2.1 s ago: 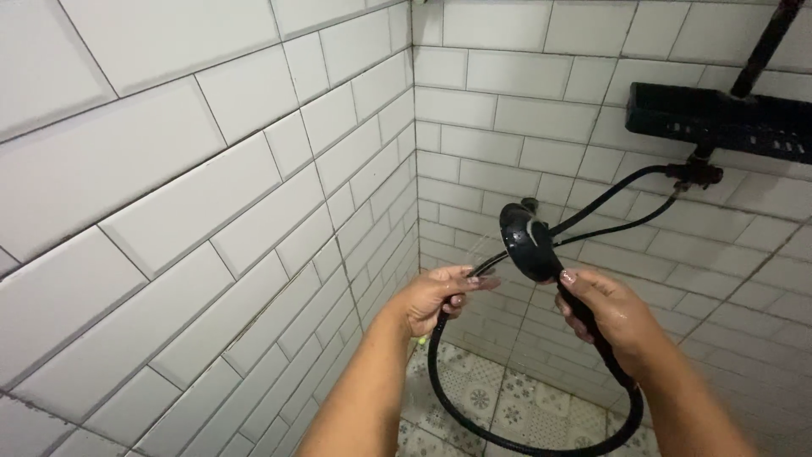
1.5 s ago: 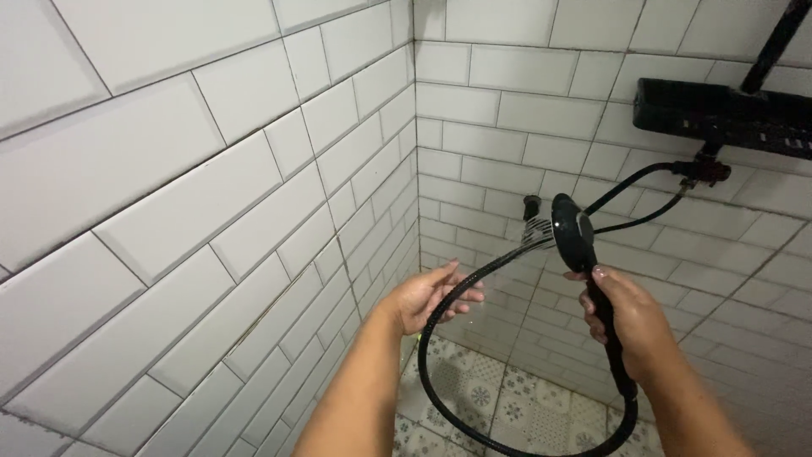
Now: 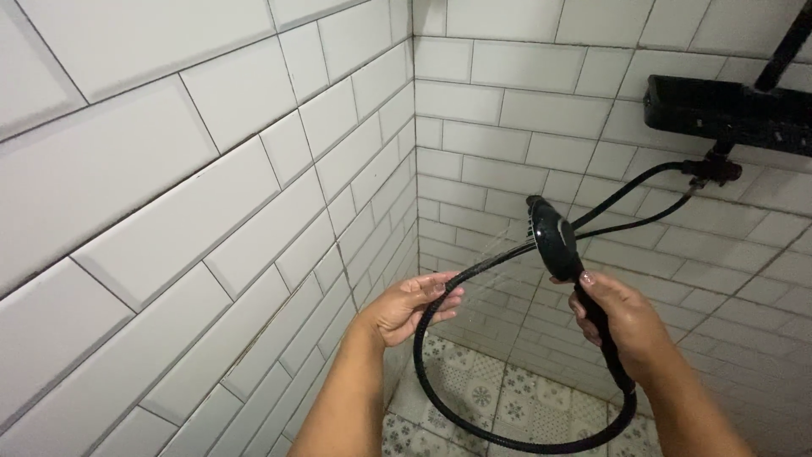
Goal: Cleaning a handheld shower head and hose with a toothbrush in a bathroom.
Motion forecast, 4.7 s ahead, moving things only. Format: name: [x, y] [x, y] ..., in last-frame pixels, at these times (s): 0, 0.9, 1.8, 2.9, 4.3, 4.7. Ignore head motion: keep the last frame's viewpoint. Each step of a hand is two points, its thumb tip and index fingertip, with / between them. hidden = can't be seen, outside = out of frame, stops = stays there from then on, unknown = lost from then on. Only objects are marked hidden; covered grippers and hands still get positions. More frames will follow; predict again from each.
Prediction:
black handheld shower head: [554, 241] [590, 251] [753, 148] outside outside hidden
black shower hose: [438, 404] [445, 392] [482, 333] [636, 179] outside outside
left hand: [443, 285]/[458, 276] [469, 290]/[465, 277] [470, 311]/[461, 299] [610, 152]/[614, 160] outside outside
right hand: [588, 274]/[560, 285] [614, 288]/[585, 295] [762, 195]/[742, 199] outside outside outside

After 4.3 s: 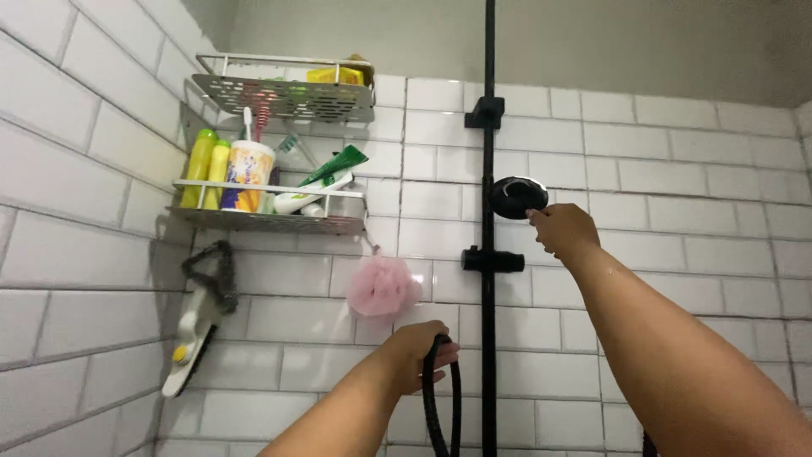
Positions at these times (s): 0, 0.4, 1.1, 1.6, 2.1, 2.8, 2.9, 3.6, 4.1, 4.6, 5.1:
black handheld shower head: [519, 198] [495, 154] [492, 138] [498, 173] [518, 199] [496, 214] [502, 213] [501, 247] [521, 325] [560, 451] outside
black shower hose: [430, 394] [437, 357] [433, 347] [449, 357] [449, 378] [447, 395] [441, 401] [426, 443] outside outside outside
left hand: [445, 331]/[451, 340] [447, 315]/[451, 324] [440, 318]/[442, 327] [450, 314]/[452, 324] [457, 317]/[464, 330] [460, 331]/[467, 339] [457, 331]/[466, 340] [443, 345]/[452, 352] [449, 390]/[458, 390] outside outside
right hand: [527, 213]/[533, 229] [503, 173]/[508, 181] [501, 160]/[507, 166] [509, 194]/[511, 202] [531, 221]/[530, 233] [516, 235]/[511, 247] [513, 235]/[509, 246] [517, 265]/[516, 278] [541, 350]/[537, 365] outside outside

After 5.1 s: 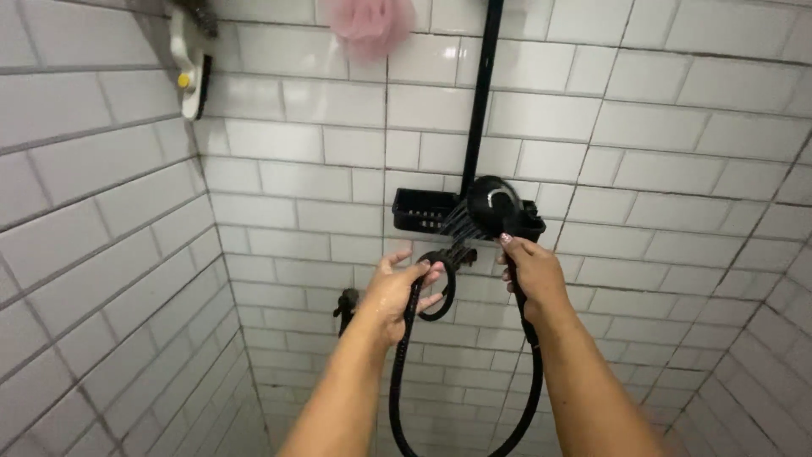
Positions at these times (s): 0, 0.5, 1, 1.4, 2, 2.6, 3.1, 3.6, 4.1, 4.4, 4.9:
black handheld shower head: [495, 206] [439, 276] [437, 248] [426, 252] [428, 259] [448, 287] [441, 250] [449, 236] [439, 182] [455, 175] [495, 174]
black shower hose: [395, 400] [401, 398] [422, 398] [431, 399] [445, 401] [459, 426] [464, 408] [466, 389] [454, 372] [449, 374] [452, 380]
left hand: [426, 264]/[410, 252] [408, 313]/[399, 297] [415, 335]/[408, 321] [422, 335]/[412, 322] [430, 338]/[420, 323] [446, 360]/[434, 345] [445, 354]/[432, 337] [454, 352]/[441, 334] [451, 343]/[440, 326] stops
right hand: [504, 239]/[497, 248] [461, 306]/[472, 300] [461, 268]/[467, 259] [453, 268]/[459, 257] [455, 277]/[456, 263] [476, 305]/[478, 291] [471, 266]/[473, 252] [479, 252]/[474, 234] [460, 196]/[470, 195] [472, 189]/[484, 195] [510, 195]/[521, 200]

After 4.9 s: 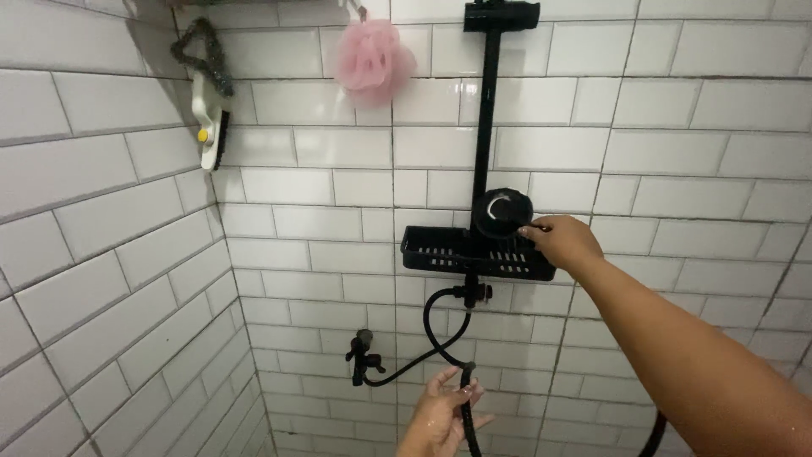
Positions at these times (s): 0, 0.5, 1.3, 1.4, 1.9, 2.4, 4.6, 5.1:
black handheld shower head: [502, 213] [492, 202] [493, 252] [476, 294] [466, 378] [506, 399] hidden hidden
black shower hose: [469, 432] [464, 434] outside outside outside outside hidden hidden
left hand: [465, 388]/[455, 371] [458, 392]/[448, 373] [444, 396]/[430, 371] [431, 404]/[424, 379] [398, 451]/[406, 425] outside unknown
right hand: [519, 235]/[530, 238] [508, 226]/[509, 230] [512, 285]/[513, 286] [498, 327]/[493, 341] [496, 422]/[485, 440] outside/[508, 456] [400, 362]/[395, 375] [393, 340]/[393, 362]

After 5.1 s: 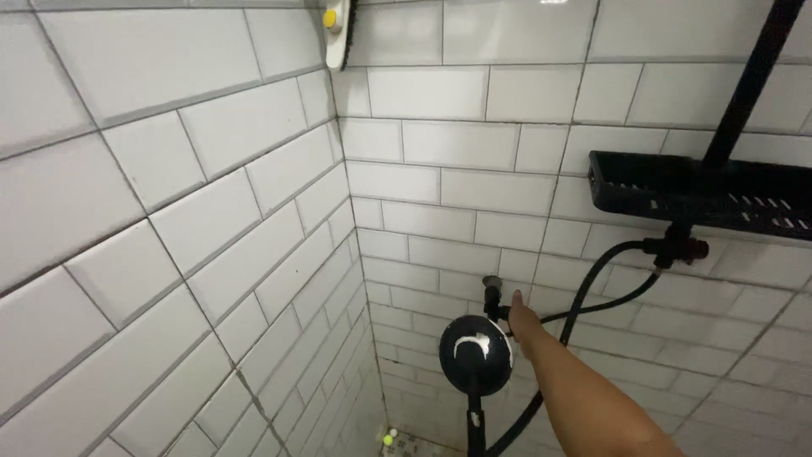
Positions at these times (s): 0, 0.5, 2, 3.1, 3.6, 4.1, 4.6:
black handheld shower head: hidden [487, 361] outside outside outside hidden hidden
black shower hose: hidden [531, 426] [667, 436] outside outside outside outside
right hand: [519, 292]/[513, 315] [543, 287]/[535, 305] outside outside outside outside outside

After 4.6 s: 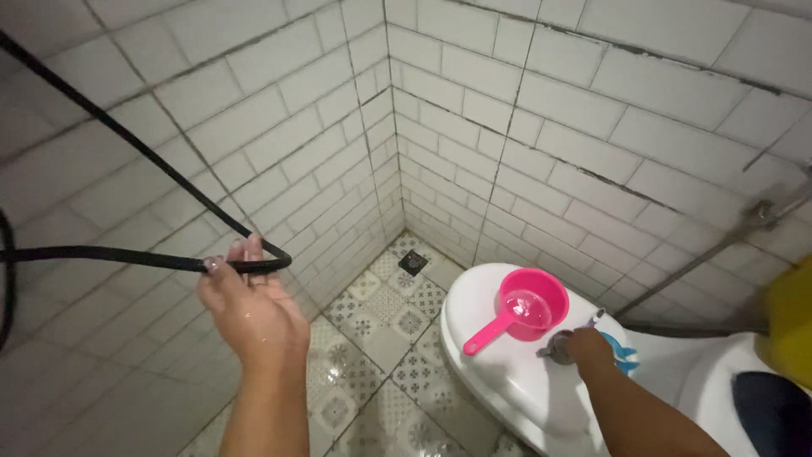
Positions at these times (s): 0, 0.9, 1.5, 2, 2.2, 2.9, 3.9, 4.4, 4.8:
black shower hose: [216, 265] [255, 249] [263, 247] [285, 254] [290, 244] [261, 271] [144, 311] stops
purple and white toothbrush: [594, 320] [615, 329] [568, 274] [369, 229] [318, 221] [508, 294] [613, 350] [658, 320] [579, 205]
small green metal cup: [561, 347] [561, 347] [561, 347] [561, 347] [561, 347] [561, 347] [590, 345] [637, 319] [537, 245]
left hand: [208, 269]/[218, 257] [217, 269]/[227, 262] [247, 255]/[228, 263] [297, 268]/[286, 248] [290, 266]/[293, 264] [291, 256]/[262, 245] [580, 277]/[574, 261] [586, 271]/[581, 253] [471, 226]/[465, 195]
right hand: [595, 389]/[588, 385] [594, 335]/[585, 325] [595, 262]/[550, 271] [379, 189]/[364, 193] [318, 165]/[299, 178] [500, 271]/[491, 285] [597, 355]/[600, 365] [643, 324]/[646, 338] [565, 229]/[564, 236]

